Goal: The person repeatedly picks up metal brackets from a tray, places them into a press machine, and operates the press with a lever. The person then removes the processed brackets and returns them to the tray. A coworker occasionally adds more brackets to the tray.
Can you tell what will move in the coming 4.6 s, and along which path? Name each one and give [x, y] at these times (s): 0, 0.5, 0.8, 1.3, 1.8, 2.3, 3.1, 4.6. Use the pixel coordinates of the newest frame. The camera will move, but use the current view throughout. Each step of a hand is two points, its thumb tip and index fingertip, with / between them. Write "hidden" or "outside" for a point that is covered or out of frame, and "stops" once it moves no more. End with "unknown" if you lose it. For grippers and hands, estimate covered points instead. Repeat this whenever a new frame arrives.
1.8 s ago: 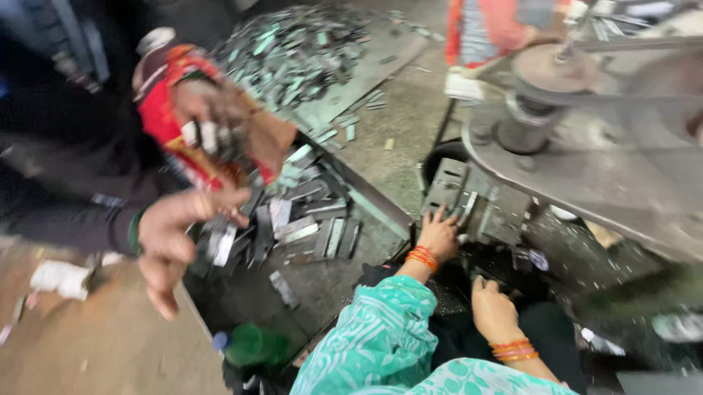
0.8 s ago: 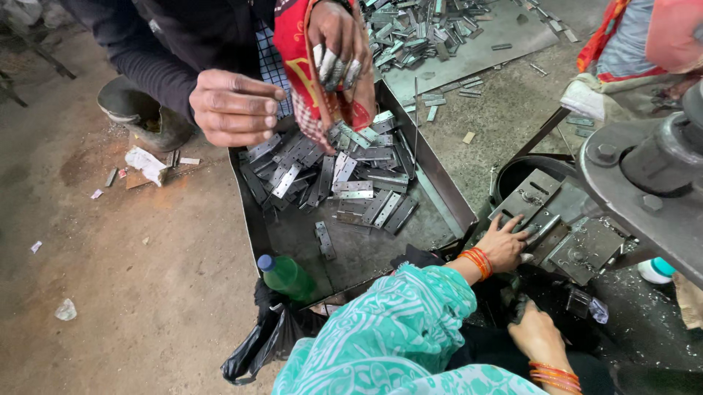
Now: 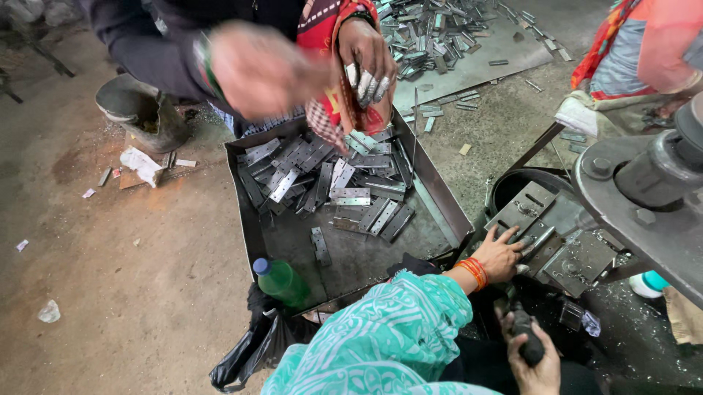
bent metal lever handle: [520, 321] [524, 329] [525, 323] [522, 308] hidden hidden [514, 312] [479, 330]
steel hinge bracket: [537, 242] [538, 241] [537, 242] [541, 238] [536, 240] [544, 243] [542, 244] [518, 244]
left hand: [520, 271]/[526, 254] [522, 270]/[523, 254] [521, 267]/[524, 252] [531, 267]/[531, 256] [529, 265]/[538, 245] [525, 273]/[525, 262] [524, 272]/[522, 260] [499, 270]/[501, 258]
right hand: [537, 324]/[521, 308] [523, 318]/[527, 313] [517, 320]/[517, 310] [515, 313]/[521, 296] [483, 305]/[487, 278] [428, 331]/[457, 285] [500, 317]/[527, 301] [462, 348]/[491, 333]

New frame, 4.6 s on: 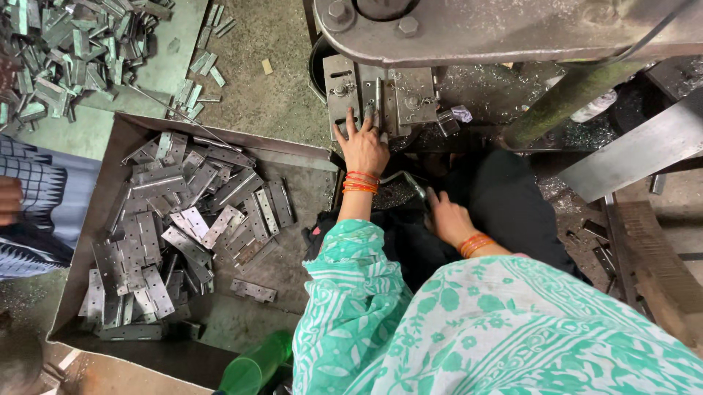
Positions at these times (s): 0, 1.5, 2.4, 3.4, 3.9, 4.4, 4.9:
bent metal lever handle: [418, 190] [419, 184] [418, 186] [420, 187] [412, 165] [414, 168] [420, 169]
steel hinge bracket: [376, 101] [375, 81] [378, 81] [376, 75] hidden hidden hidden
steel hinge bracket: [281, 203] [281, 203] [281, 203] [281, 203] [292, 198] [302, 194] [319, 210]
left hand: [385, 136]/[377, 124] [383, 99]/[376, 88] [386, 108]/[379, 92] [385, 101]/[368, 82] [292, 170]/[270, 159] [308, 203]/[294, 188] [324, 219]/[305, 205]
right hand: [422, 214]/[427, 181] [425, 208]/[427, 175] [424, 219]/[423, 179] [423, 213]/[424, 178] [420, 192]/[421, 175] [420, 197]/[421, 175] [424, 199]/[423, 181]

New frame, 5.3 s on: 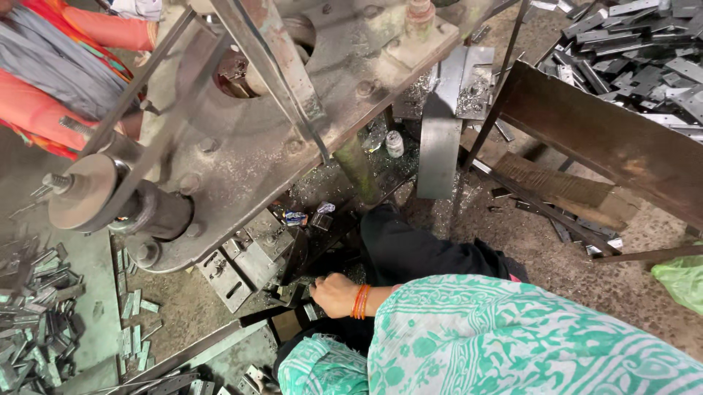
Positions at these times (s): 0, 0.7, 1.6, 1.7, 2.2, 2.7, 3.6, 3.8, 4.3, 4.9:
steel hinge bracket: [258, 379] [262, 377] [241, 240] [242, 240] [239, 241] [246, 244] [235, 235] stops
left hand: [287, 356]/[258, 361] [258, 393]/[244, 391] [284, 258]/[256, 249] [278, 260]/[252, 245] [274, 255]/[251, 249] [262, 264]/[245, 254] [255, 250]/[246, 244] [250, 244]/[244, 240] [256, 251]/[242, 243] [245, 243]/[236, 239]
right hand: [325, 304]/[315, 288] [332, 297]/[321, 282] [335, 289]/[317, 272] [332, 290]/[315, 272] [347, 297]/[321, 274] [329, 286]/[313, 271] [326, 286]/[313, 270] [337, 295]/[314, 283] [342, 296]/[323, 283] [340, 300]/[319, 292]

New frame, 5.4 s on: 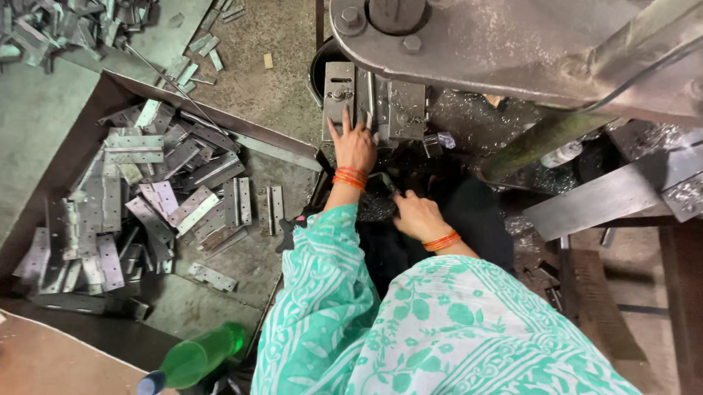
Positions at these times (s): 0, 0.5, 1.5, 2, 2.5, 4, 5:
steel hinge bracket: [371, 101] [367, 120] [392, 127] [366, 124] [367, 111] [370, 100] [371, 91]
left hand: [377, 134]/[366, 121] [361, 152]/[359, 141] [358, 134]/[354, 123] [364, 158]/[362, 124] [360, 151]/[365, 123] [369, 129]/[361, 114] [368, 123]/[365, 105]
right hand: [399, 217]/[397, 198] [393, 221]/[394, 208] [414, 141]/[425, 135] [380, 167]/[379, 146] [393, 231]/[392, 209] [396, 230]/[393, 213] [394, 212]/[395, 197]

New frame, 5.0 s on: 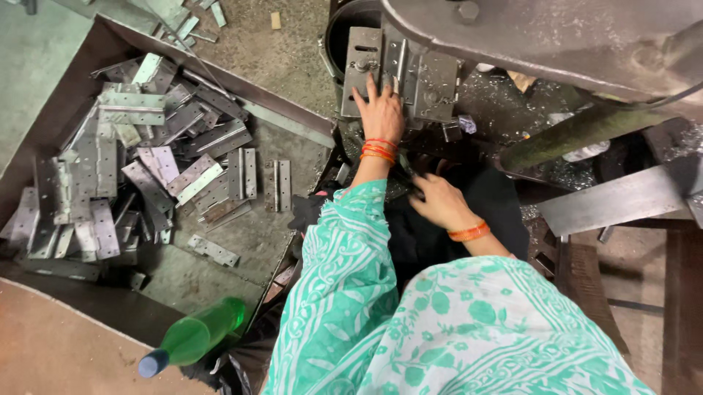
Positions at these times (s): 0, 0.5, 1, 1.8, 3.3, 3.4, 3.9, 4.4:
steel hinge bracket: [278, 185] [278, 185] [278, 185] [278, 185] [286, 203] [284, 201] [328, 123] [398, 97]
left hand: [394, 101]/[391, 81] [403, 105]/[397, 88] [401, 89]/[390, 80] [295, 136]/[288, 131] [292, 208]/[264, 184] [287, 202]/[258, 183] [322, 124]/[301, 93] [407, 131]/[392, 108]
right hand: [413, 200]/[415, 184] [408, 215]/[406, 206] [414, 205]/[415, 184] [407, 204]/[407, 188] [412, 206]/[411, 192] [413, 205]/[412, 193] [413, 207]/[414, 190] [416, 203]/[418, 185]

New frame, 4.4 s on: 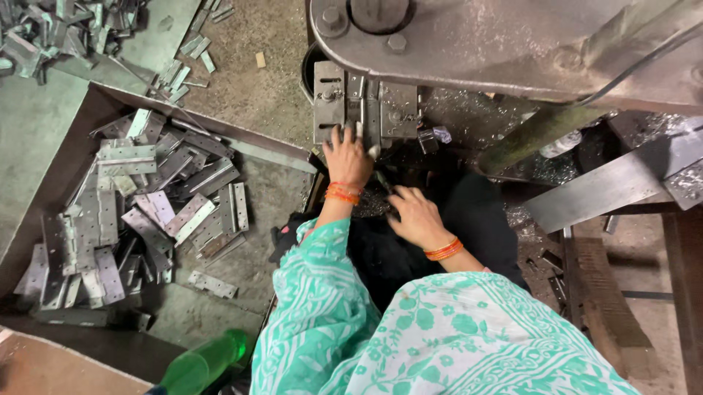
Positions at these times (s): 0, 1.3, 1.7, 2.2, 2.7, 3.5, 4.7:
bent metal lever handle: [384, 182] [372, 186] [384, 209] [388, 190] stops
steel hinge bracket: [364, 118] [349, 119] [351, 111] [362, 96] [364, 93] [366, 95] [364, 110]
left hand: [375, 149]/[358, 129] [343, 148]/[342, 137] [344, 150]/[350, 132] [358, 125]/[355, 120] [365, 122]/[360, 115] [369, 124]/[363, 116] [367, 148]/[361, 145]
right hand: [390, 217]/[390, 199] [377, 226]/[375, 200] [389, 242]/[380, 218] [395, 226]/[394, 204] [395, 221]/[394, 203] stops

